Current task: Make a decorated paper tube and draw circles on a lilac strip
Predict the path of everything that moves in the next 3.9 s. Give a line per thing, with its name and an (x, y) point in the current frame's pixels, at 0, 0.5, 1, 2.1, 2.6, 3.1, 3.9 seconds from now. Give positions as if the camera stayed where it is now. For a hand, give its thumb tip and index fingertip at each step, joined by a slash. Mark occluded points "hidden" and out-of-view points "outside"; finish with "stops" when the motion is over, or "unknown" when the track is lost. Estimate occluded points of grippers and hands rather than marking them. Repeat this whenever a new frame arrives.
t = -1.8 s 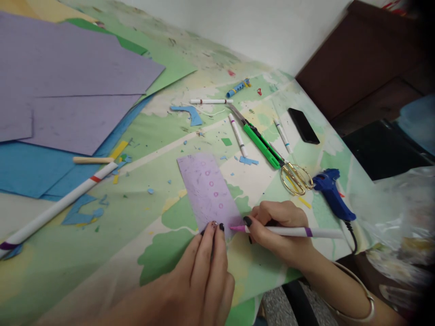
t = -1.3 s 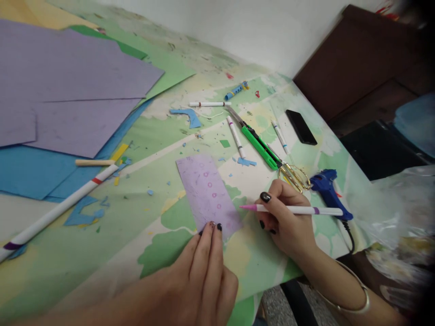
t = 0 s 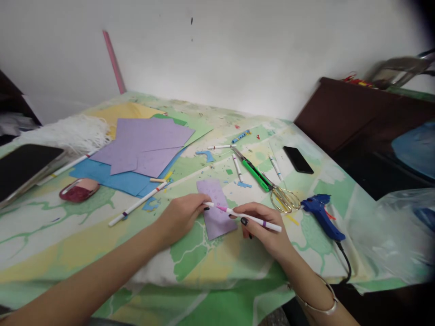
lilac paper strip: (216, 208) (216, 208) (216, 208) (216, 210) (215, 193) (199, 179) (182, 189)
white marker with pink tip: (249, 218) (249, 221) (249, 223) hidden (264, 163) stops
white marker cap: (209, 205) (211, 208) (215, 215) hidden hidden hidden hidden
left hand: (206, 204)/(211, 206) (208, 207)/(214, 210) (210, 214)/(214, 222) (206, 194)/(206, 181) (215, 169)/(212, 166) (198, 156)/(197, 156) (192, 154)/(202, 154)
right hand: (244, 221)/(235, 214) (239, 222)/(232, 216) (236, 223)/(231, 220) (270, 171)/(262, 169) unknown

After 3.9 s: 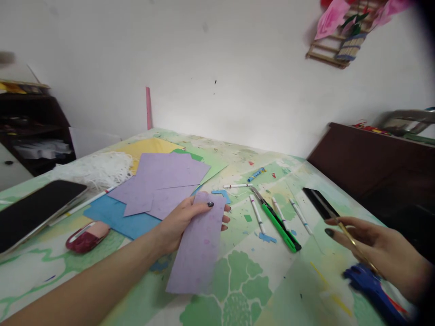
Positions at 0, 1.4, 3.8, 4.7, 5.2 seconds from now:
lilac paper strip: (198, 244) (239, 274) hidden (242, 282) (255, 296)
green utility knife: (276, 221) (276, 221) (267, 234) (304, 220) (277, 230)
left hand: (215, 205)/(225, 204) (221, 228)/(222, 226) unknown

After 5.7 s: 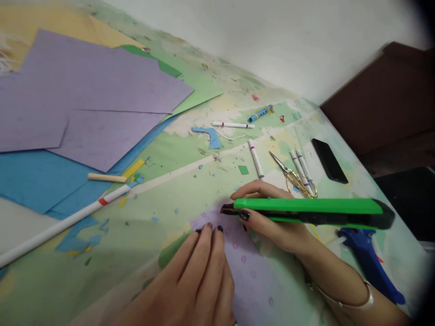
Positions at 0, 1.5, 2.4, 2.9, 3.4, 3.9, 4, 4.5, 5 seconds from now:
green utility knife: (309, 212) (308, 223) (307, 217) (305, 221) (304, 237) (303, 234) (303, 230) (307, 228) (309, 227)
left hand: (239, 300)/(225, 255) (228, 287)/(224, 257) (232, 291)/(225, 255) (232, 294)/(227, 261) (223, 292)/(227, 258) (230, 292)/(224, 252) (232, 296)/(225, 252) stops
right hand: (242, 213)/(235, 200) (237, 216)/(230, 217) (238, 216)/(234, 222) (237, 217)/(232, 222) (242, 219)/(224, 212) (239, 218)/(226, 218) (239, 218)/(226, 217) stops

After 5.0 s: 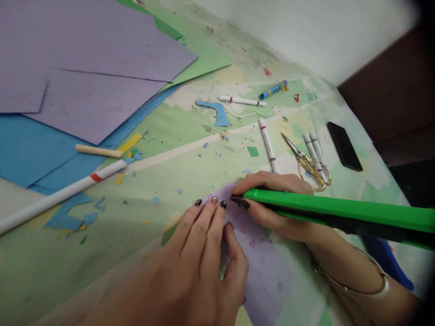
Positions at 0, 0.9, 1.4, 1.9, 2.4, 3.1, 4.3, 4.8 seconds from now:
lilac paper strip: (255, 254) (255, 254) (255, 254) (253, 254) (254, 255) (270, 272) (251, 248) (233, 243)
green utility knife: (338, 212) (333, 215) (333, 222) (347, 199) (358, 192) outside (419, 252) (349, 235)
left hand: (243, 280)/(233, 235) (242, 278)/(234, 237) (241, 269)/(234, 232) (250, 279)/(234, 235) (237, 284)/(239, 237) (243, 275)/(247, 247) (241, 261)/(217, 232) (239, 321)/(229, 270)
right hand: (251, 200)/(237, 197) (250, 199)/(237, 198) (247, 200)/(238, 198) (265, 183)/(257, 175) (282, 172)/(275, 166) (303, 178)/(297, 168) (263, 224)/(256, 209) (231, 239)/(224, 227)

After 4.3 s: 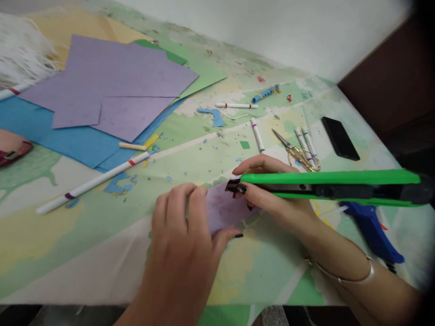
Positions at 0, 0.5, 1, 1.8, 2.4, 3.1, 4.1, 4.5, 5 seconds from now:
lilac paper strip: (235, 206) (221, 202) stops
green utility knife: (330, 187) (292, 184) (285, 177) (280, 181) (282, 180) (281, 181) (282, 184) (281, 205) (281, 202)
left hand: (230, 221)/(211, 197) (230, 266)/(221, 227) (235, 271)/(220, 225) stops
right hand: (239, 185)/(236, 177) (219, 199)/(215, 192) (221, 201)/(212, 194) (218, 204)/(209, 197) (221, 202)/(211, 197) (221, 202)/(213, 196) (220, 202)/(213, 199) stops

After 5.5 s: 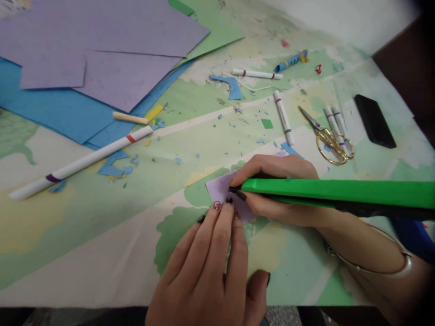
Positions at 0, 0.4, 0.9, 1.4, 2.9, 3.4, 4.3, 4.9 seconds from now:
lilac paper strip: (242, 192) (242, 192) (242, 192) (246, 195) (251, 183) (246, 175) (254, 165) (254, 165)
green utility knife: (336, 196) (339, 207) (337, 203) (356, 184) (414, 196) (402, 189) (361, 153) (357, 150)
left hand: (258, 269)/(241, 219) (253, 265)/(242, 220) (251, 266)/(240, 221) (212, 254)/(234, 228) (244, 271)/(253, 233) (258, 253)/(263, 219) (251, 237)/(257, 207) (250, 235)/(255, 205)
right hand: (244, 194)/(234, 189) (245, 195)/(237, 193) (246, 194)/(238, 192) (263, 176)/(256, 171) (269, 183)/(263, 175) (266, 175)/(258, 166) (256, 171)/(247, 166) (256, 173)/(247, 167)

